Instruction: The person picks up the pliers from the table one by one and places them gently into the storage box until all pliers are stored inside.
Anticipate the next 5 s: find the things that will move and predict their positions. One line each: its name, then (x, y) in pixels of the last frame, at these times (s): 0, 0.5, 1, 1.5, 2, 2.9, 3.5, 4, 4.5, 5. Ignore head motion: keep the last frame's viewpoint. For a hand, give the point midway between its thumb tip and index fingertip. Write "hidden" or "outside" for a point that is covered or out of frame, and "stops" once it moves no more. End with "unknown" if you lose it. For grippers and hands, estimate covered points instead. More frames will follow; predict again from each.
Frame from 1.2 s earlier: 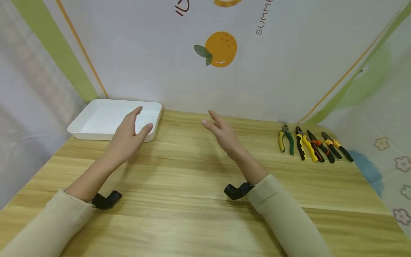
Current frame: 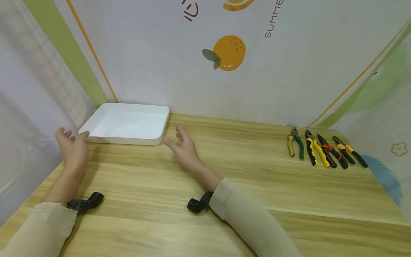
white rectangular storage box: (127, 124) (127, 124) (125, 123) (125, 123) (129, 124) (154, 127) (177, 130) (199, 131) (218, 131) (231, 131)
left hand: (70, 128) (72, 130) (74, 130) (76, 131) (80, 132) (111, 134) (137, 136) (162, 136) (181, 136) (195, 135)
right hand: (166, 130) (159, 129) (155, 127) (156, 128) (158, 131) (184, 134) (204, 137) (225, 139) (242, 140) (256, 141)

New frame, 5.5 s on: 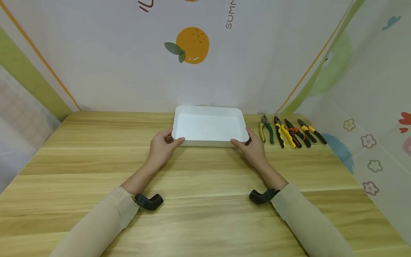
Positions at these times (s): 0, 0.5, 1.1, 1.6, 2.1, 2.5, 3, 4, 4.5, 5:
green and yellow handled pliers: (265, 128) (265, 128) (265, 128) (265, 128) (265, 128) (262, 125) (260, 127) (260, 126) (258, 121) (252, 117)
right hand: (236, 132) (237, 130) (252, 126) (257, 128) (259, 127) (264, 130) (262, 132) (262, 132) (261, 127) (255, 121)

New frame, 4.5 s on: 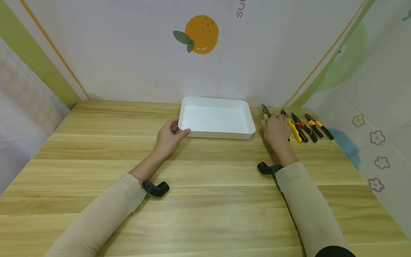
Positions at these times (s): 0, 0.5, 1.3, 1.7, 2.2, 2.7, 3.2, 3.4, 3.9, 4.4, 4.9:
green and yellow handled pliers: (266, 114) (261, 110) (252, 107) (244, 107) (240, 109) (237, 111) (235, 113) (234, 114) (233, 116) stops
right hand: (267, 121) (262, 115) (254, 114) (245, 112) (240, 114) (237, 117) (235, 120) (234, 120) (233, 122) stops

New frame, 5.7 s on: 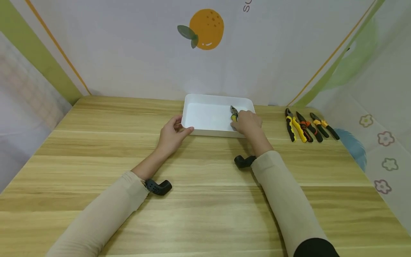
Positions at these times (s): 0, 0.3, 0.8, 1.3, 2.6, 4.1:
right hand: (233, 124) (234, 123) (235, 109) (253, 109) (279, 115) (288, 123)

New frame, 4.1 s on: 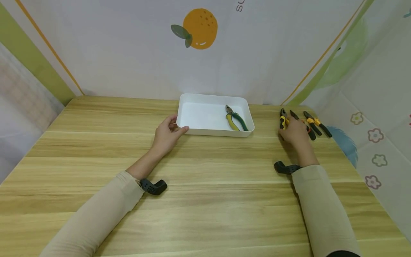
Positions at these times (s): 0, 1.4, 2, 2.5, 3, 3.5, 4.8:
yellow and black handled pliers: (284, 121) (283, 121) (282, 121) (282, 120) (279, 118) (276, 112) (238, 95)
right hand: (282, 122) (282, 125) (283, 125) (281, 125) (277, 118) (275, 112) (239, 95)

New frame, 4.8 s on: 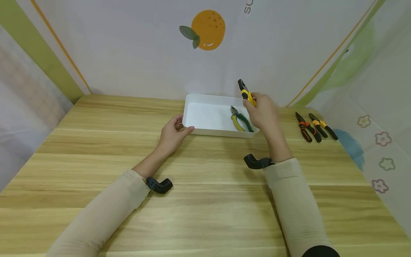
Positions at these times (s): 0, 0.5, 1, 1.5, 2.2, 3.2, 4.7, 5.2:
yellow and black handled pliers: (247, 95) (237, 101) (227, 107) (222, 109) (220, 111) (220, 111) (223, 116) (223, 116)
right hand: (246, 96) (235, 101) (224, 107) (219, 110) (218, 116) (218, 120) (222, 110) (241, 106)

